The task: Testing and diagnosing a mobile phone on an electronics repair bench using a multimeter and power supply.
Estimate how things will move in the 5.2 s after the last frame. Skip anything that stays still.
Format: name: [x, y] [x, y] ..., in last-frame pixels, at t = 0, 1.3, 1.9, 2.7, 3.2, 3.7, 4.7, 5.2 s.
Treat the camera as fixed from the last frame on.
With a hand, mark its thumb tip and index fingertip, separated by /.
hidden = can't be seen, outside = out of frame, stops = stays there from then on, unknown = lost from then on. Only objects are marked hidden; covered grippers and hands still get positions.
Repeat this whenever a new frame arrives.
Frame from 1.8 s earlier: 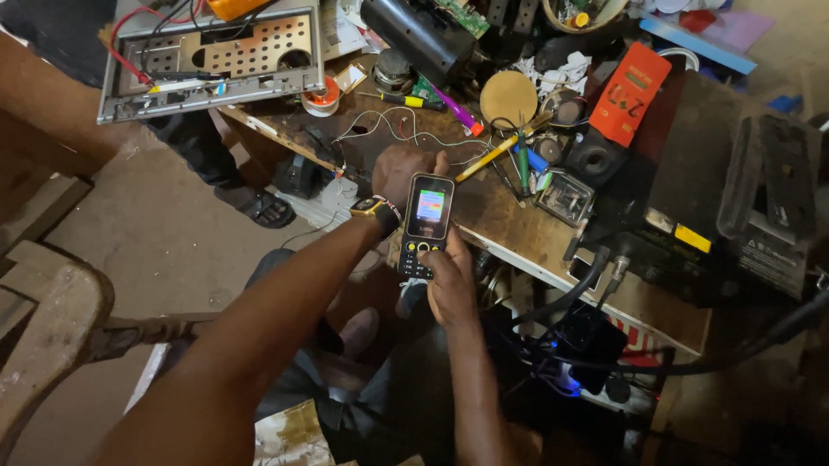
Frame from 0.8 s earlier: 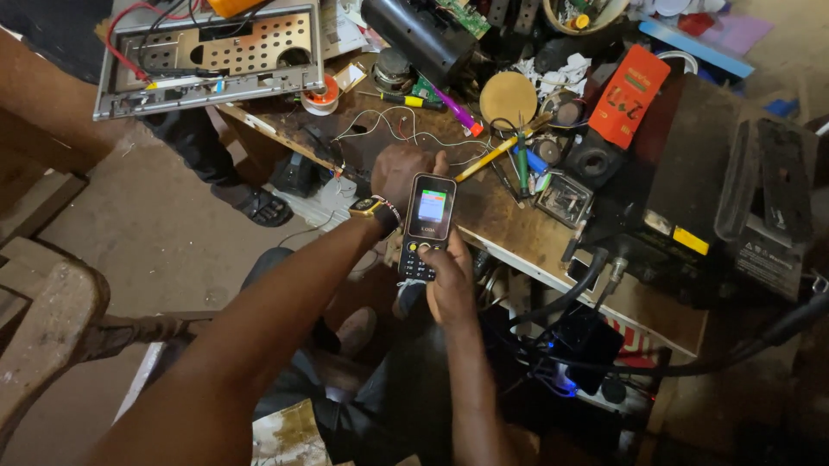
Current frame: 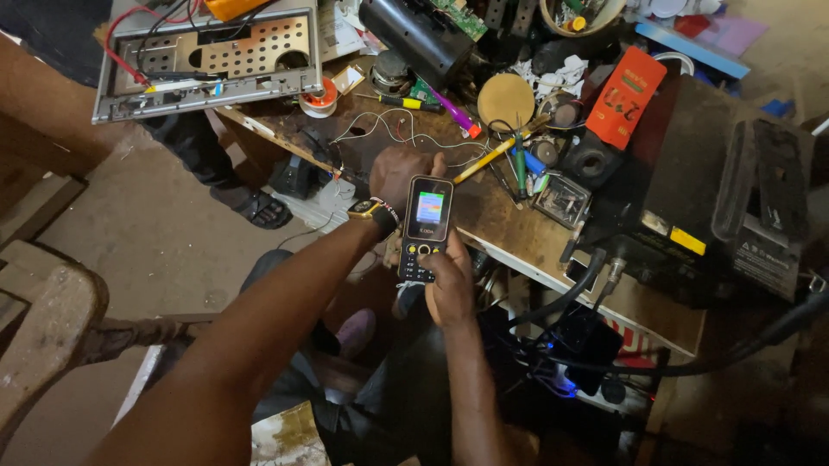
black and yellow keypad phone: [426, 230] [431, 232] [441, 229] [449, 224] [446, 223] [447, 226] [439, 224] [434, 225]
left hand: [445, 159]/[420, 185] [444, 160]/[420, 184] [445, 156]/[431, 165] [464, 413]/[442, 340] unknown
right hand: [419, 256]/[419, 224] [424, 249]/[426, 226] [435, 245]/[437, 221] [439, 243]/[442, 218] [437, 241]/[445, 215] [437, 243]/[443, 219] [437, 242]/[442, 211] [438, 241]/[436, 215]

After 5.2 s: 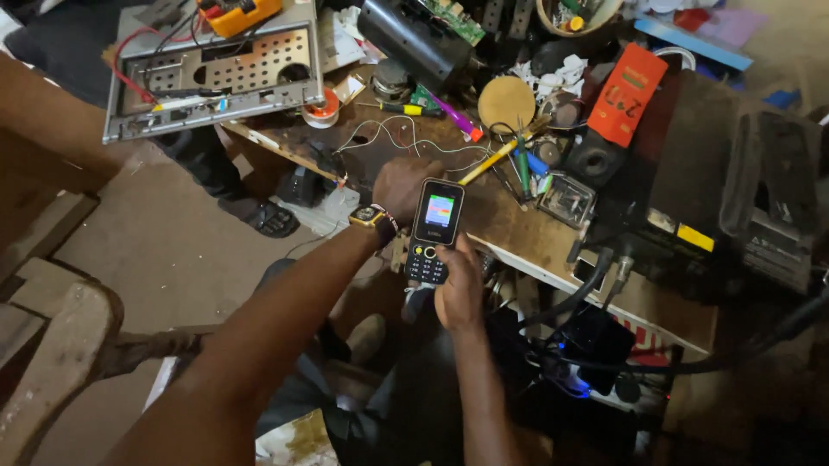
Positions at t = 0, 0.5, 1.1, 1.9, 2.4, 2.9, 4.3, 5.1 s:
right hand: [438, 247]/[436, 221] [426, 252]/[424, 224] [426, 255]/[422, 231] [427, 257]/[424, 233] [420, 266]/[422, 237] [419, 261]/[422, 237] stops

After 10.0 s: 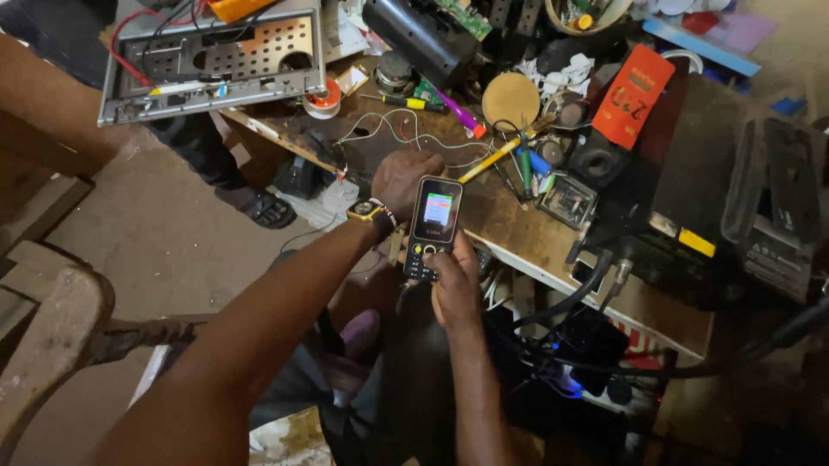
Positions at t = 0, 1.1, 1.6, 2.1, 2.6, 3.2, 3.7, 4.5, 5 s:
right hand: [424, 258]/[426, 233] [426, 252]/[427, 232] [424, 248]/[427, 229] [434, 252]/[433, 234] [432, 247]/[429, 216] [425, 253]/[425, 230] stops

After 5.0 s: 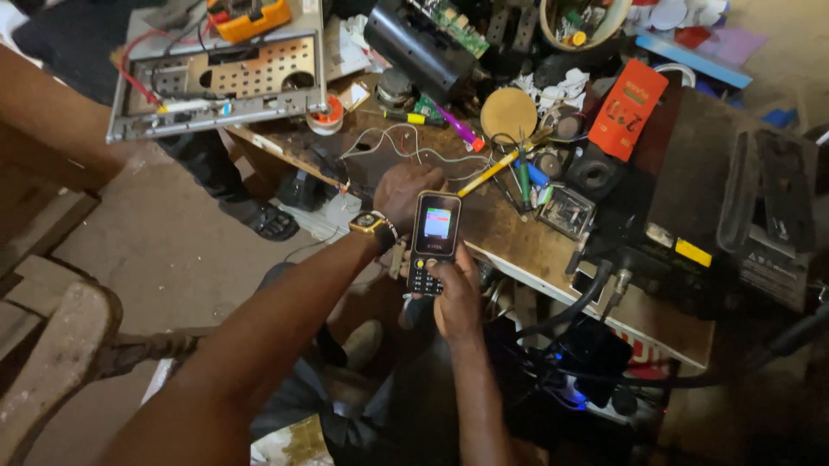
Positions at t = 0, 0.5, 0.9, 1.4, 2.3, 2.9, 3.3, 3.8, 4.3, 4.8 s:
black and yellow keypad phone: [434, 245] [434, 242] [433, 243] [432, 241] [423, 258] [420, 251] [414, 255] [402, 256] stops
right hand: [429, 263]/[428, 241] [435, 258]/[432, 233] [431, 256]/[427, 235] [428, 254]/[425, 227] [420, 268]/[414, 252] [410, 271]/[413, 248] [406, 278]/[408, 243] [397, 287]/[395, 248] stops

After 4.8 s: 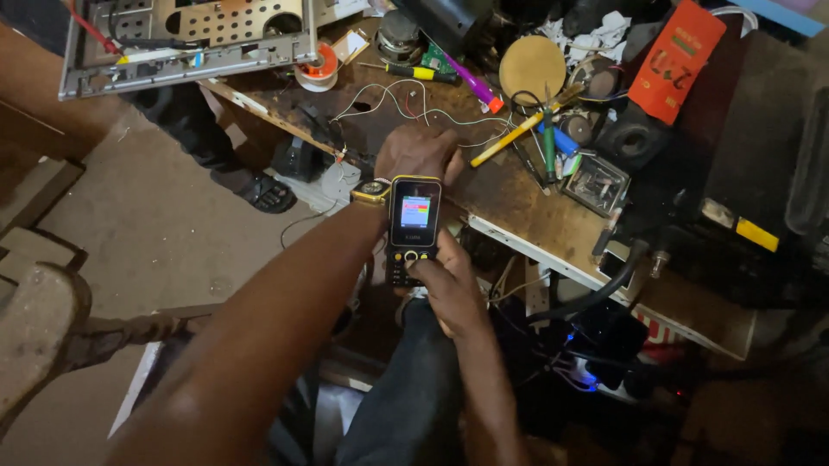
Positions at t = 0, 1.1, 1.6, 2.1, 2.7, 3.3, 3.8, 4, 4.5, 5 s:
right hand: [408, 269]/[405, 230] [415, 250]/[411, 216] [403, 264]/[401, 225] [406, 263]/[406, 228] [405, 262]/[405, 225] [407, 258]/[407, 221] [409, 259]/[407, 224] [410, 250]/[407, 223] [411, 264]/[406, 231] [411, 257]/[407, 221]

